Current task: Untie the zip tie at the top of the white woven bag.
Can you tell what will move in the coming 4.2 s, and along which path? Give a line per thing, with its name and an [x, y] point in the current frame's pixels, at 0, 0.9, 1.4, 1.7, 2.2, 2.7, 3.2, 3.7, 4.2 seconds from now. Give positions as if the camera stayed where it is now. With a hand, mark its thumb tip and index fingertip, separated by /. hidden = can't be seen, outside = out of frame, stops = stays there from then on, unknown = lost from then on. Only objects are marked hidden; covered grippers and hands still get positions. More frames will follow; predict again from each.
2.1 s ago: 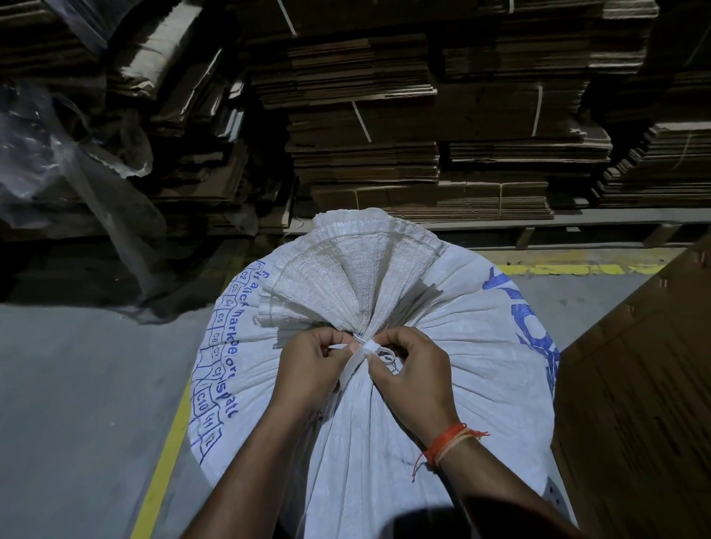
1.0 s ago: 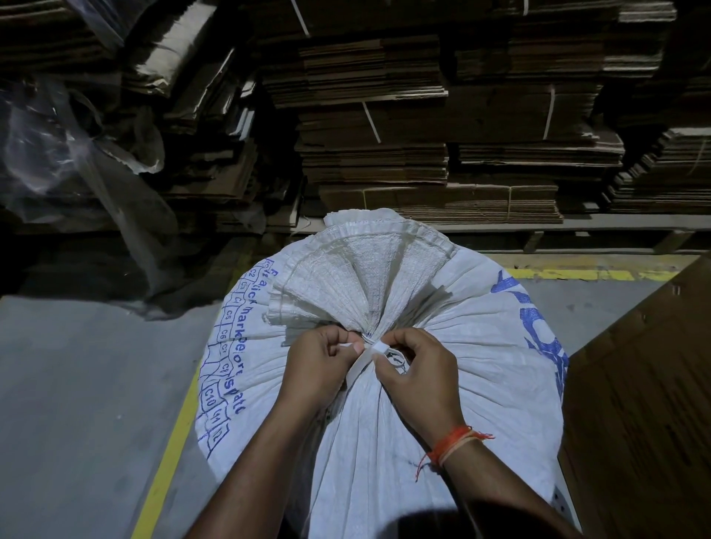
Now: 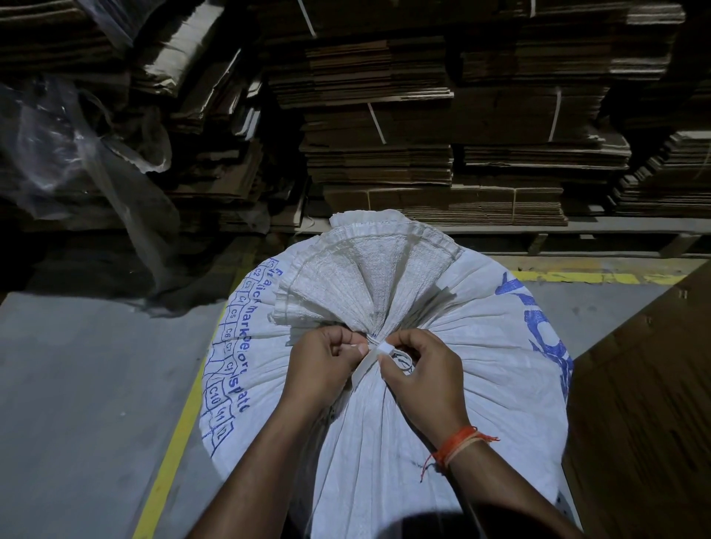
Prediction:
right hand: [382, 356]/[386, 348] [384, 356]/[387, 348] [384, 356]/[387, 346] [383, 355]/[386, 345] [383, 356]/[386, 347] [383, 356]/[386, 347] [382, 356]/[386, 346] [386, 358]/[399, 355] [386, 362]/[391, 364]

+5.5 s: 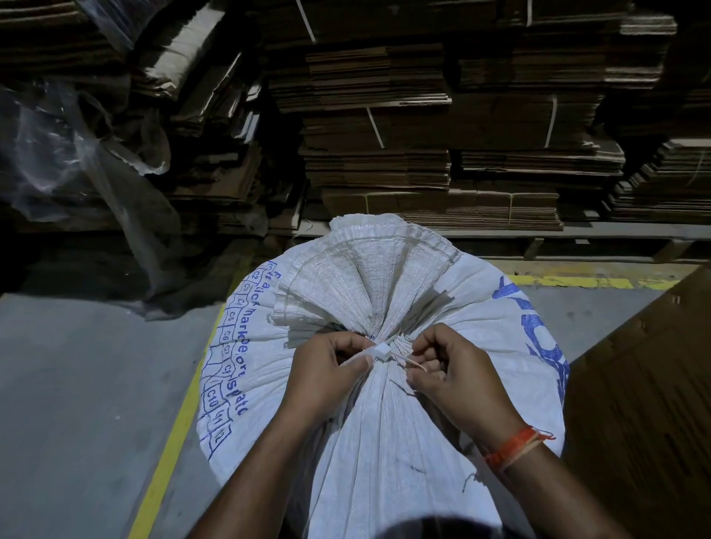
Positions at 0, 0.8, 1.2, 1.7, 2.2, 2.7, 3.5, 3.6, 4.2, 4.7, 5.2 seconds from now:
left hand: [372, 357]/[378, 352] [390, 357]/[375, 351] [388, 362]/[372, 357] [388, 367]/[373, 362] [388, 369]/[374, 366] stops
right hand: [413, 375]/[414, 361] [401, 361]/[404, 370] [398, 361]/[402, 371] [402, 370]/[404, 373] [398, 367]/[405, 373] [398, 372]/[403, 375] [401, 370]/[405, 376] [401, 369]/[404, 375] [406, 372]/[408, 380] [399, 369]/[402, 375] [409, 376]/[411, 380]

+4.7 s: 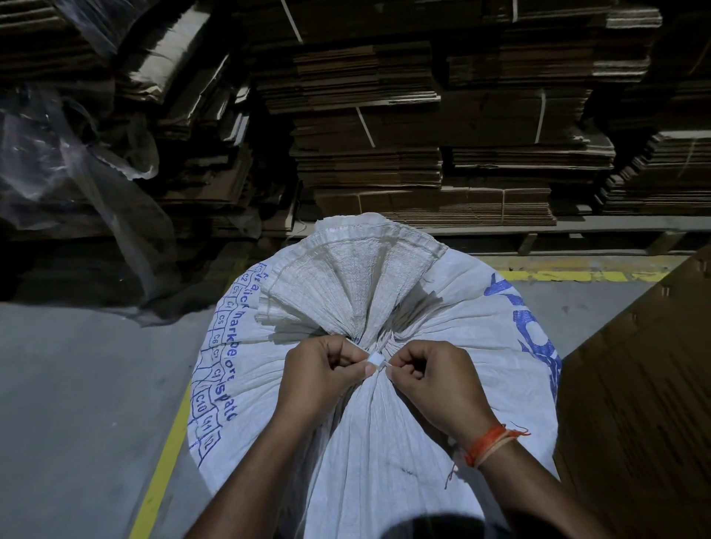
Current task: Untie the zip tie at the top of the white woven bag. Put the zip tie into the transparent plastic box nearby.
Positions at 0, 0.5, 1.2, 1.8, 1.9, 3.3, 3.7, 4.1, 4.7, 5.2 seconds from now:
white zip tie: [377, 359] [377, 358] [376, 359] [376, 359] [377, 359] [375, 364] [387, 361] [407, 364] [430, 380] [494, 422]
left hand: [373, 370]/[367, 367] [373, 370]/[366, 368] [374, 370]/[365, 368] [373, 369]/[366, 368] [373, 369]/[365, 368] [370, 358]/[373, 359] [369, 363]/[373, 363] [365, 363]/[371, 362] [377, 351]/[384, 342] [423, 370]/[433, 350]
right hand: [389, 369]/[392, 374] [399, 375]/[402, 379] [403, 376]/[404, 378] [403, 370]/[403, 369] [413, 370]/[413, 372] [383, 356]/[385, 367] [395, 361]/[398, 364] [414, 343]/[415, 346] [438, 380]/[438, 394] [495, 423]/[495, 440]

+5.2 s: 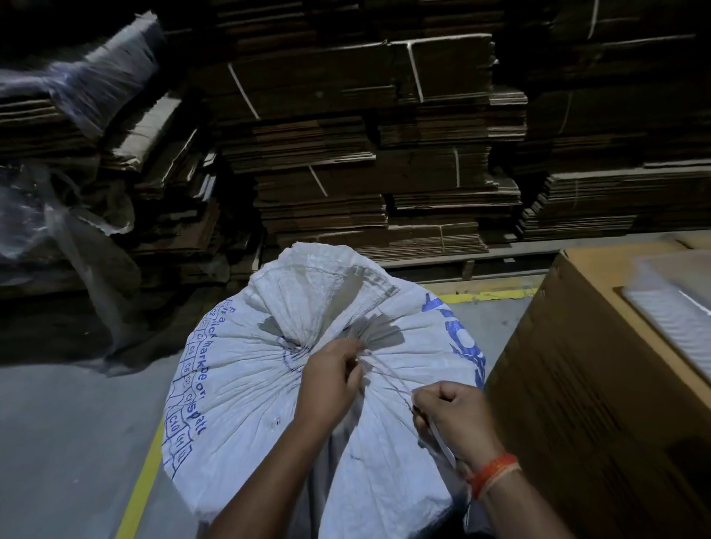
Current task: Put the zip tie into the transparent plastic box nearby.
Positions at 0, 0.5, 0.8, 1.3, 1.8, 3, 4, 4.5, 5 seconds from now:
white zip tie: [412, 398] [462, 389] [462, 374] [464, 371] [559, 362] hidden outside stops
transparent plastic lid: [680, 280] [680, 280] [680, 280] [680, 280] [680, 280] [680, 280] outside outside outside
left hand: [360, 366]/[366, 350] [362, 339]/[370, 337] [396, 338]/[409, 339] [421, 354]/[411, 348] [503, 324]/[480, 316] outside/[699, 305] outside outside outside
right hand: [414, 399]/[412, 411] [456, 381]/[454, 382] [462, 366]/[461, 366] [458, 377]/[459, 362] [555, 368]/[551, 359] outside outside outside outside

